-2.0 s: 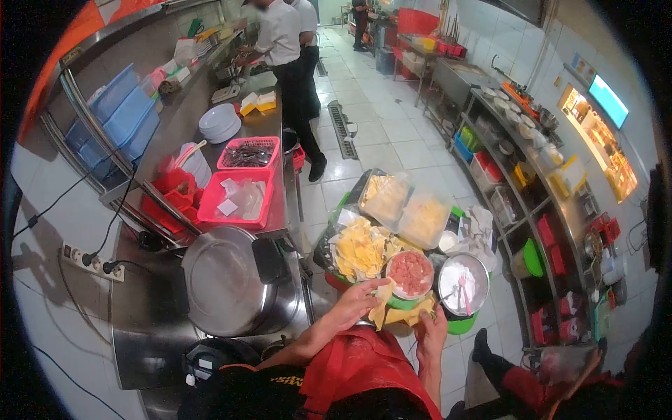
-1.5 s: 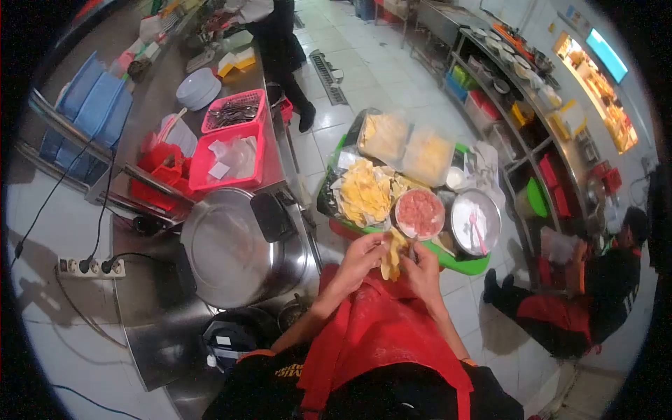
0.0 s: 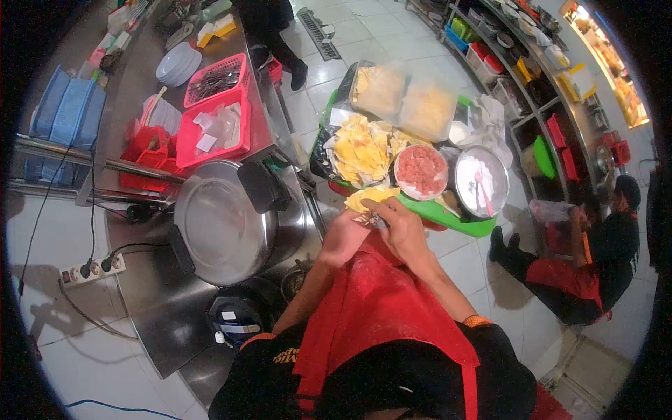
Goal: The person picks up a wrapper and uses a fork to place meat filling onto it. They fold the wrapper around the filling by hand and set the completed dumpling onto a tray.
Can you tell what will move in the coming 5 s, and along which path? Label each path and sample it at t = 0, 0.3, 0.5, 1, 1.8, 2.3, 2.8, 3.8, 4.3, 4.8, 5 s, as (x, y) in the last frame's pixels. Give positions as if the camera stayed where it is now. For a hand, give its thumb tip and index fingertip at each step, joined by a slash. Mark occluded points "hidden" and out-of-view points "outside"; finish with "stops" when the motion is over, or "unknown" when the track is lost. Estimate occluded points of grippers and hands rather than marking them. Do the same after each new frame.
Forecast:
yellow dumpling wrapper: (373, 196) (404, 189) (381, 182) (373, 196) (363, 215) (361, 225) (364, 220) (394, 226) (351, 219) (361, 211) (374, 212)
stack of yellow wrappers: (356, 204) (363, 203) (359, 195) hidden hidden hidden hidden (356, 189) (350, 193) (342, 199) (338, 202)
metal fork: hidden hidden hidden hidden (404, 205) (400, 212) (409, 212) (425, 207) (389, 170) (396, 188) (412, 195)
left hand: (364, 219)/(370, 205) (360, 218)/(364, 206) (364, 215)/(364, 208) (363, 227)/(366, 222) (337, 200)/(357, 195) (342, 213)/(355, 201) (352, 216)/(358, 199) (355, 216)/(353, 201) (333, 213)/(344, 194) (339, 218)/(347, 197) (346, 214)/(360, 198)
right hand: (384, 218)/(374, 204) (418, 198)/(411, 172) (396, 212)/(379, 185) (387, 228)/(369, 204) (387, 203)/(391, 190) (381, 214)/(389, 223) (389, 213)/(394, 222) (404, 207)/(400, 211) (373, 172)/(376, 173) (380, 189)/(380, 177) (393, 194)/(383, 184)

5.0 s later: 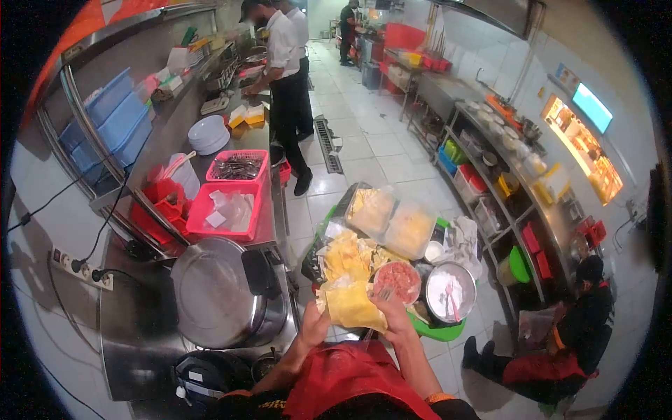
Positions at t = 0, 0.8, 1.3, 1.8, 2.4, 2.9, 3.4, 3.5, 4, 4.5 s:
yellow dumpling wrapper: (354, 306) (393, 314) (376, 318) (348, 307) (318, 309) (327, 304) (341, 291) (341, 290) (331, 287) (318, 291)
stack of yellow wrappers: (328, 294) (367, 293) hidden hidden hidden hidden hidden hidden hidden hidden
metal fork: (384, 295) (427, 325) hidden hidden hidden hidden hidden hidden hidden hidden
left hand: (332, 304)/(344, 294) (360, 293)/(374, 283) (381, 301)/(399, 300) (334, 296)/(353, 287) (304, 305)/(317, 299) (313, 303)/(320, 298) (323, 287)/(333, 282) (325, 288)/(333, 281) (329, 289)/(322, 279) (301, 291)/(309, 284)
right hand: (370, 293)/(363, 286) (415, 324)/(421, 323) (413, 307)/(412, 300) (363, 286)/(373, 281) (332, 297)/(337, 296) (334, 287)/(334, 289) (352, 273)/(349, 274) (352, 274)/(348, 275) (343, 268)/(342, 271) (331, 268)/(329, 271)

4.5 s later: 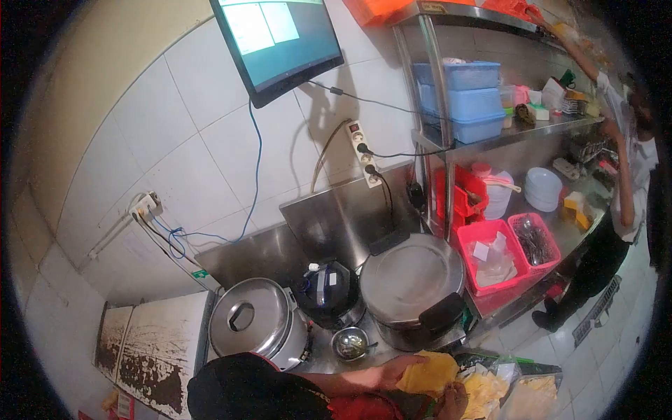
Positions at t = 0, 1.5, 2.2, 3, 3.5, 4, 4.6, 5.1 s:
yellow dumpling wrapper: (428, 375) (446, 370) (430, 353) (425, 363) (422, 364) (418, 365) (418, 370) (409, 369)
left hand: (426, 359)/(437, 365) (447, 350)/(459, 361) (428, 333)/(439, 344) (428, 340)/(439, 357) unknown
right hand: (452, 382)/(449, 381) outside outside outside unknown

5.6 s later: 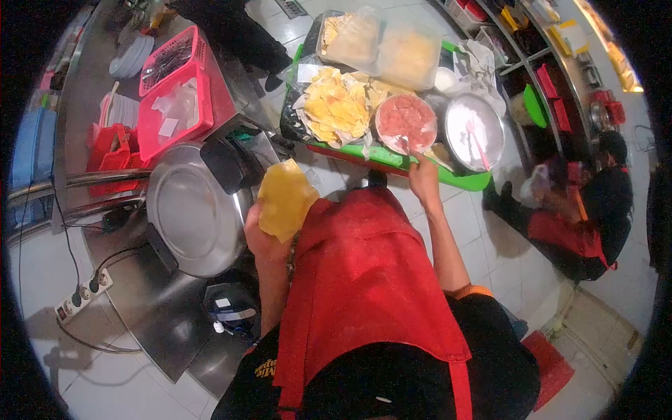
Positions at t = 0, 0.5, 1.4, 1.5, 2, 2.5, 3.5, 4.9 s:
left hand: (273, 201)/(276, 187) (255, 198)/(272, 181) (258, 194)/(275, 180) (258, 196)/(275, 181) (260, 193)/(279, 180) (258, 195)/(277, 182) (261, 190)/(280, 174) (258, 196)/(277, 181)
right hand: (414, 163)/(410, 149) (426, 170)/(418, 160) (419, 174)/(411, 157) (427, 176)/(417, 158) (429, 164)/(422, 152) (406, 159)/(401, 146) (429, 166)/(418, 158) (407, 167)/(402, 155)

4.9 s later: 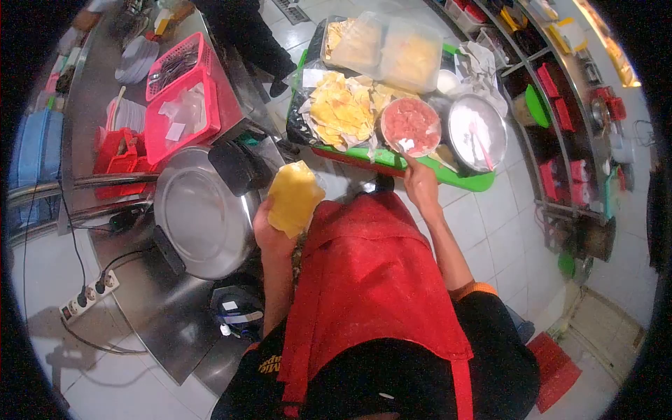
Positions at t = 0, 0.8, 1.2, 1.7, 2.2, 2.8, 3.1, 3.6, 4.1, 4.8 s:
yellow dumpling wrapper: (295, 197) (295, 198) (295, 198) (298, 198) (306, 193) (312, 190) (310, 189) (303, 188) (329, 171) (331, 170)
metal fork: (403, 153) (407, 153) (413, 150) (410, 158) (416, 161) (408, 157) (418, 151) (413, 161) (433, 154) (445, 164)
left hand: (266, 197)/(285, 183) (267, 199)/(284, 184) (268, 198)/(285, 183) (271, 198)/(288, 184) (279, 189)/(298, 175) (285, 184)/(306, 171) (282, 185)/(302, 172) (276, 185)/(297, 171) (298, 164)/(317, 157) (303, 157)/(328, 150)
right hand: (412, 168)/(406, 156) (414, 166)/(412, 158) (417, 164)/(415, 154) (417, 168)/(413, 161) (430, 172)/(422, 165) (416, 171)/(412, 160) (421, 162)/(419, 153) (424, 169)/(417, 163) (441, 170)/(435, 158) (456, 176)/(445, 161)

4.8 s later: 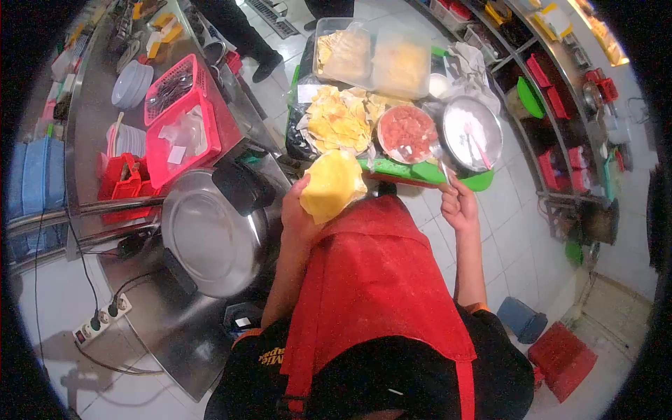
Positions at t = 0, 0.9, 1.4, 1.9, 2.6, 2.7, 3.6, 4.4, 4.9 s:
yellow dumpling wrapper: (333, 185) (328, 193) (348, 185) (352, 184) (356, 183) (355, 184) (345, 188) (335, 173) (331, 120)
stack of yellow wrappers: hidden hidden hidden hidden hidden hidden hidden (301, 196) (280, 214)
metal fork: (443, 168) (438, 174) (413, 171) (393, 178) hidden hidden (377, 184) (360, 162) (374, 132)
left hand: (305, 175)/(329, 166) (304, 187)/(327, 176) (321, 174)/(349, 168) (320, 175)/(349, 167) (341, 187)/(356, 172) (331, 178)/(356, 173) (340, 191)/(347, 176) (286, 188)/(308, 170) (255, 223)/(267, 204)
right hand: (454, 179)/(443, 165) (448, 187)/(440, 178) (429, 191)/(418, 178) (410, 194)/(400, 183) (402, 203)/(390, 180) (400, 204)/(384, 185) (373, 191)/(375, 172) (356, 176)/(363, 169) (371, 135)/(375, 130)

